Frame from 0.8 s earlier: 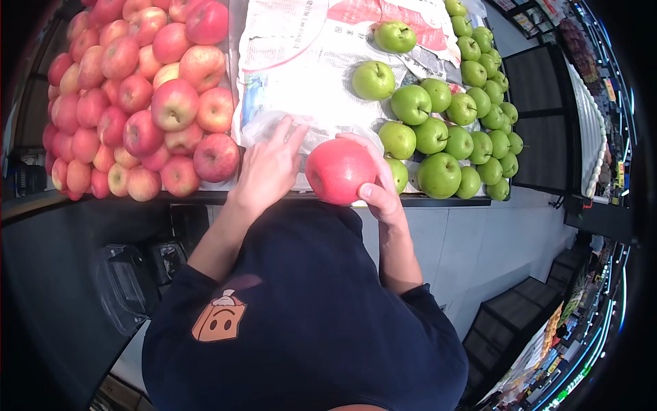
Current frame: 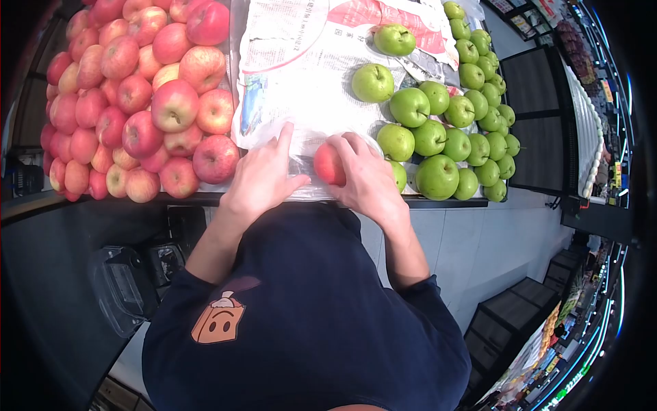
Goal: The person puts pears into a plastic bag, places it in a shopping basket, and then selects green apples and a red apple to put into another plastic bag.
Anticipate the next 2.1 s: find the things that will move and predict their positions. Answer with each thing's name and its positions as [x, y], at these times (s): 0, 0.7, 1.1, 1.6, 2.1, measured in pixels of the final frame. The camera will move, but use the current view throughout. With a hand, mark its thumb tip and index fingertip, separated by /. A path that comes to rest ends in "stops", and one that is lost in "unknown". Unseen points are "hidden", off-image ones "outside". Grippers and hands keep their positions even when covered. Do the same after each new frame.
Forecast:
left hand: [297, 184]/[282, 124] [300, 172]/[302, 124] [314, 179]/[326, 145] [278, 153]/[284, 121] [182, 127]/[168, 79]
right hand: [339, 184]/[334, 142] [349, 177]/[353, 137] [356, 179]/[367, 132] [353, 170]/[354, 134] [316, 181]/[312, 166]

